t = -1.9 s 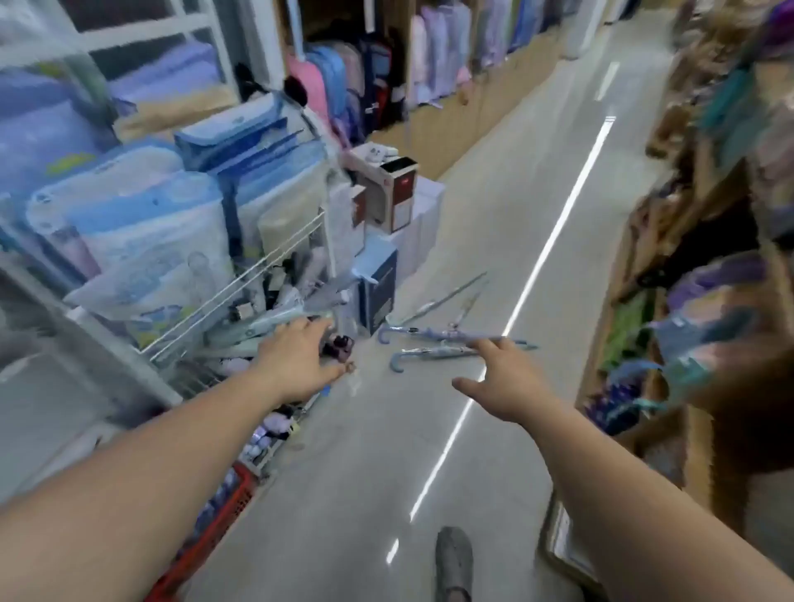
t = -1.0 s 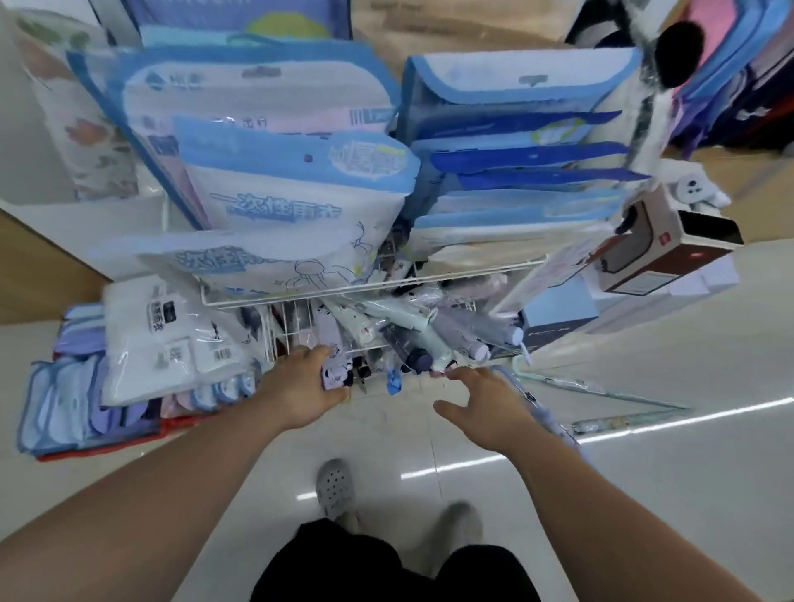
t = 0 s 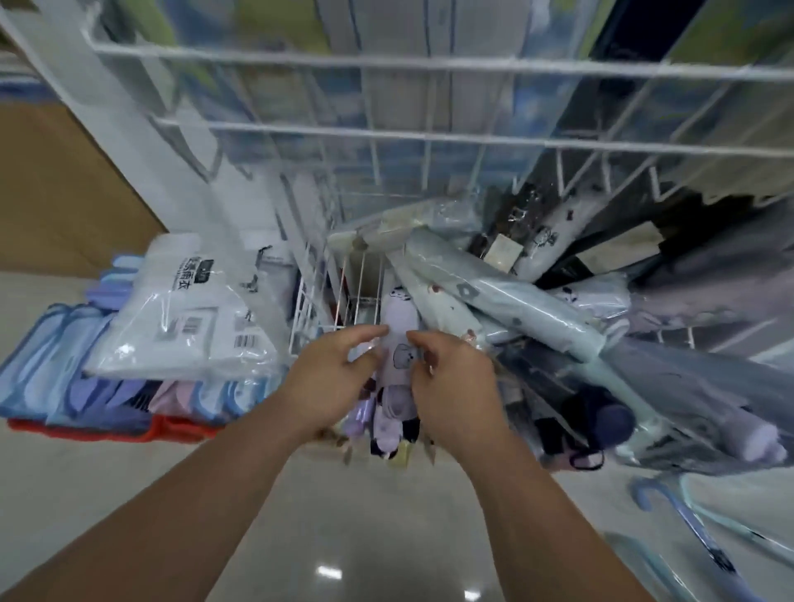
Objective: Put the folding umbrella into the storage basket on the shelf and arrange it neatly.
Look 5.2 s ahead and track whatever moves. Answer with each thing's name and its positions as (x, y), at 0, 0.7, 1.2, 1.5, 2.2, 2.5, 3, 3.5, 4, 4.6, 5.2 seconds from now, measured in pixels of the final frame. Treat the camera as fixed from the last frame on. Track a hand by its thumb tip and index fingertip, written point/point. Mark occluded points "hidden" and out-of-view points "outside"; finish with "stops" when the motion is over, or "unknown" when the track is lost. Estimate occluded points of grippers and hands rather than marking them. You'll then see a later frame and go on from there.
lilac cartoon folding umbrella: (397, 348) (353, 368) (357, 373) (358, 373) (338, 364) (346, 338) (370, 290) (353, 272) (337, 336) hidden hidden
pale gray wrapped umbrella with label: (407, 223) (407, 223) (391, 233) (402, 233) (407, 237) (424, 239) (458, 250) (447, 262) (419, 240) (357, 280) (338, 279)
left hand: (380, 345)/(392, 324) (348, 356)/(356, 328) (372, 360)/(365, 331) (368, 361)/(368, 329) (328, 354)/(334, 331) (344, 333)/(351, 316) (371, 308)/(367, 295) (333, 323)/(355, 285) (373, 265)/(358, 212) (354, 278)/(352, 223) (346, 289)/(342, 249)
right hand: (422, 358)/(408, 329) (375, 356)/(366, 353) (429, 220)/(453, 192) (442, 225)/(471, 182) (446, 206)/(505, 180) (468, 208)/(509, 197) (491, 210)/(533, 203) (478, 218)/(516, 207) (480, 184)/(511, 174) (372, 223)/(414, 189) (372, 286)/(352, 234)

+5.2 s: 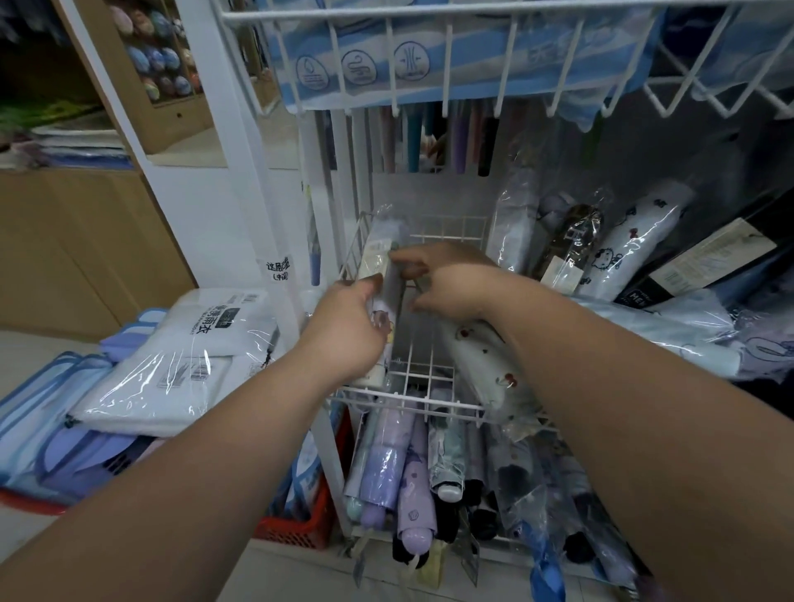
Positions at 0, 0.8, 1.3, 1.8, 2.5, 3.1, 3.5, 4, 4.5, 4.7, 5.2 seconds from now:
pale gray wrapped umbrella with label: (380, 276) (377, 271) (373, 295) stops
cherry-print folding umbrella: (484, 364) (484, 364) (499, 369) (477, 357) (423, 308) (427, 327) (397, 334) (424, 329) stops
gray-green flower-print folding umbrella: (608, 323) (530, 311) (543, 313) (545, 305) (494, 304) (496, 308) (454, 318) (433, 328) (454, 325) stops
navy folding umbrella: (769, 418) (769, 418) (769, 418) (769, 418) (769, 418) (769, 418) (769, 418) (769, 418) (769, 418) (769, 413) (768, 402)
left hand: (382, 312)/(380, 272) (368, 319)/(397, 298) (499, 343)/(469, 317) (475, 343)/(462, 298) (412, 332)/(429, 279) (429, 354)/(436, 328) (396, 345)/(415, 311) (401, 350)/(408, 309) (495, 355)/(494, 298) (631, 430)/(640, 343) (681, 432)/(749, 365)
right hand: (412, 309)/(392, 256) (490, 317)/(495, 286) (529, 318)/(506, 258) (552, 326)/(511, 256) (478, 278)/(490, 241) (479, 279)/(488, 254) (442, 288)/(453, 270) (428, 341)/(433, 296) (517, 321)/(531, 282) (673, 376)/(698, 324) (770, 429)/outside

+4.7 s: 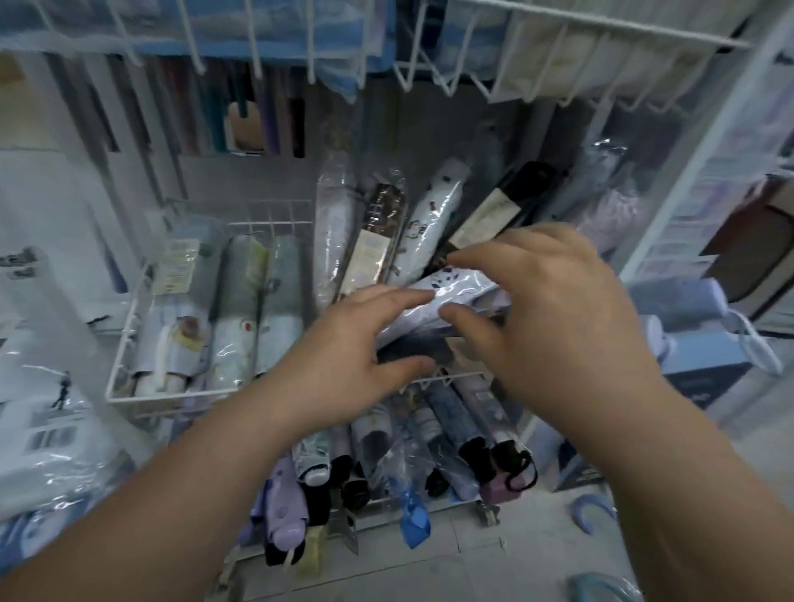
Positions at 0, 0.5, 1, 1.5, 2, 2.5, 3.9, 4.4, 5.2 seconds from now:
navy folding umbrella: (521, 322) (487, 315) (435, 258) (355, 252) (265, 263) (228, 301) (236, 267) stops
pale blue panda folding umbrella: (437, 298) (437, 298) (437, 298) (437, 298) (437, 298) (437, 298) (420, 309) (420, 303) (298, 237)
left hand: (433, 362)/(434, 291) (472, 357)/(502, 294) (450, 271)/(429, 222) (349, 223)/(319, 204) (253, 257)/(258, 202) (243, 309)/(230, 284) (375, 335)/(387, 291) (355, 337)/(372, 289) (297, 265)/(279, 220)
right hand: (448, 309)/(461, 266) (511, 334)/(517, 271) (458, 246)/(500, 159) (377, 277)/(369, 212) (267, 267)/(274, 214) (236, 301)/(245, 276) (395, 327)/(407, 294) (395, 324)/(400, 279) (299, 256)/(300, 190)

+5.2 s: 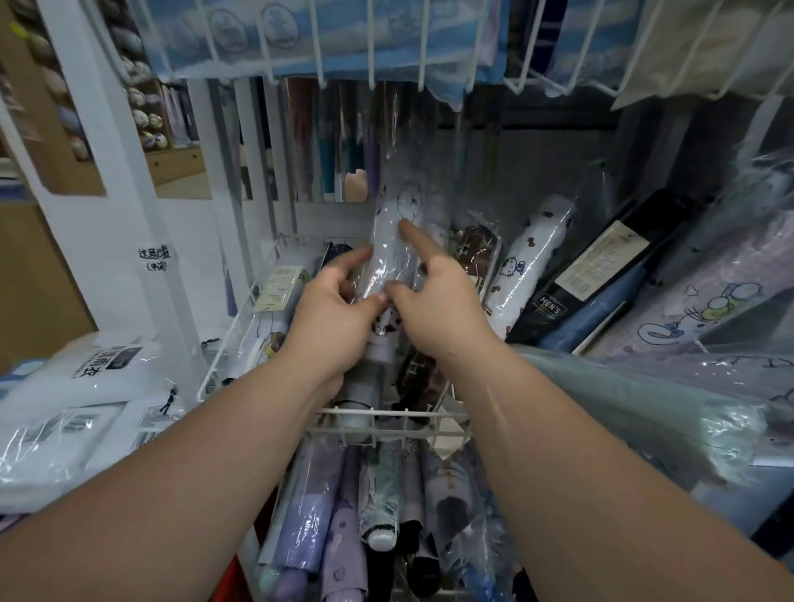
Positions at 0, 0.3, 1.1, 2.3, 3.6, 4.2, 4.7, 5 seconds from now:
pale blue panda folding umbrella: (395, 254) (389, 302) (386, 319) (379, 309) (378, 318) (378, 335) (379, 331) (371, 343)
brown striped folding umbrella: (471, 261) (471, 261) (449, 317) (445, 296) (440, 317) (437, 323) (437, 315) (395, 250)
left hand: (389, 291)/(377, 244) (382, 331)/(374, 276) (399, 370)/(388, 301) (387, 404)/(391, 382) (392, 375)/(386, 337) (375, 370)/(384, 332) (381, 373)/(384, 326) (369, 310)/(358, 250)
right hand: (392, 282)/(399, 218) (385, 319)/(391, 261) (443, 310)/(444, 283) (448, 364)/(429, 371) (405, 349)/(412, 351) (426, 306)/(424, 279) (433, 336)/(430, 270) (389, 242)/(406, 180)

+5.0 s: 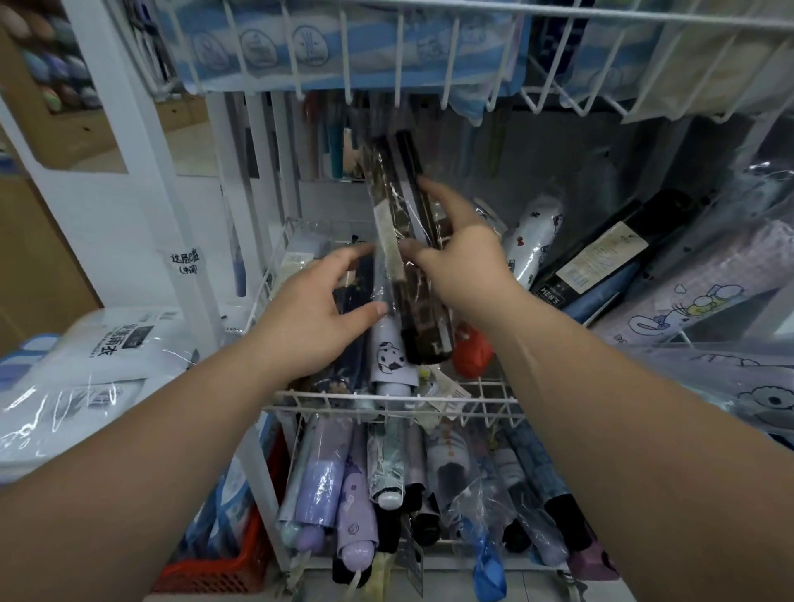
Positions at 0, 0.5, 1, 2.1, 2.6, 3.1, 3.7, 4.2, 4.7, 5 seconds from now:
pale blue panda folding umbrella: (390, 335) (390, 335) (390, 335) (359, 312) (375, 307) (368, 309) (370, 310) stops
brown striped folding umbrella: (411, 248) (319, 287) (329, 288) (324, 256) (322, 252) (319, 257) stops
pinkish-white wrapped folding umbrella: (430, 243) (430, 243) (430, 243) (430, 243) (429, 303) (426, 309) (416, 315) (417, 317) (422, 319) (424, 314)
left hand: (385, 304)/(372, 244) (339, 334)/(333, 269) (336, 356)/(332, 291) (319, 320)/(340, 273) (387, 336)/(388, 277) (380, 347)/(387, 305) (381, 346)/(388, 304) (382, 348)/(389, 306) (384, 355)/(390, 305) (384, 354)/(388, 304)
right hand: (404, 239)/(420, 176) (331, 266)/(340, 247) (374, 282)/(369, 265) (360, 317)/(370, 278) (422, 305)/(431, 259) (418, 306)/(428, 248) (412, 341)/(419, 265) (407, 316)/(416, 253) (419, 312)/(423, 251) (418, 305)/(424, 250)

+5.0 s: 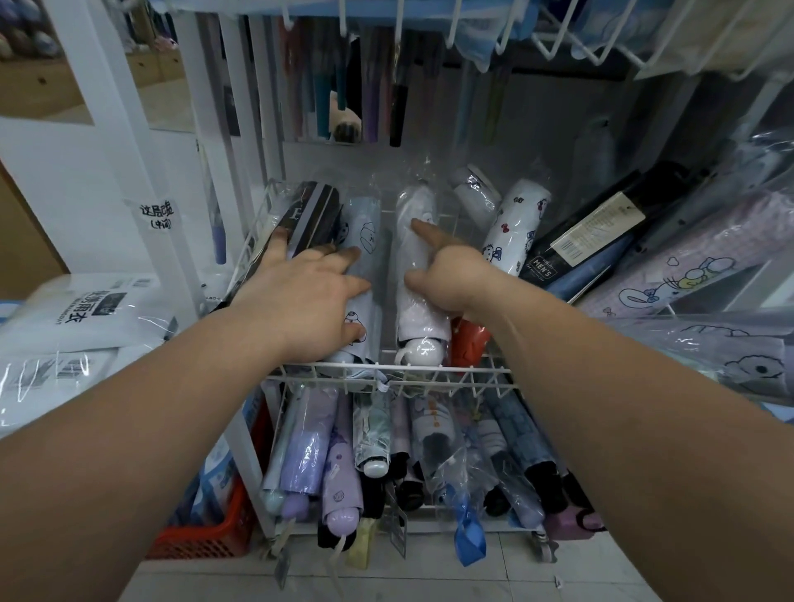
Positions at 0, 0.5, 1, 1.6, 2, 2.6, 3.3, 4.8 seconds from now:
pale blue panda folding umbrella: (361, 279) (361, 282) (361, 284) (384, 248) stops
brown striped folding umbrella: (304, 223) (305, 230) (303, 235) (292, 266) stops
pinkish-white wrapped folding umbrella: (421, 276) (413, 295) (401, 301) (446, 262) (446, 262) (446, 262) (446, 262) hidden
white Hello Kitty umbrella with red handle: (506, 248) (506, 248) (506, 248) (501, 282) (492, 282) (455, 298) (462, 293) (447, 240)
mint green wrapped folding umbrella: (643, 358) (643, 358) (643, 358) (643, 358) (643, 358) (643, 358) (649, 343) (439, 273)
left hand: (373, 322)/(377, 271) (371, 323)/(378, 273) (370, 342)/(376, 279) (453, 301)/(448, 254) (474, 312)/(474, 232) (442, 357)/(438, 280) (484, 323)/(483, 282) (436, 317)/(404, 291)
right hand: (408, 273)/(415, 216) (393, 301)/(401, 246) (385, 312)/(405, 252) (491, 259)/(523, 230) (480, 274)/(499, 217) (455, 297)/(442, 250) (537, 342)/(530, 315) (395, 272)/(412, 250)

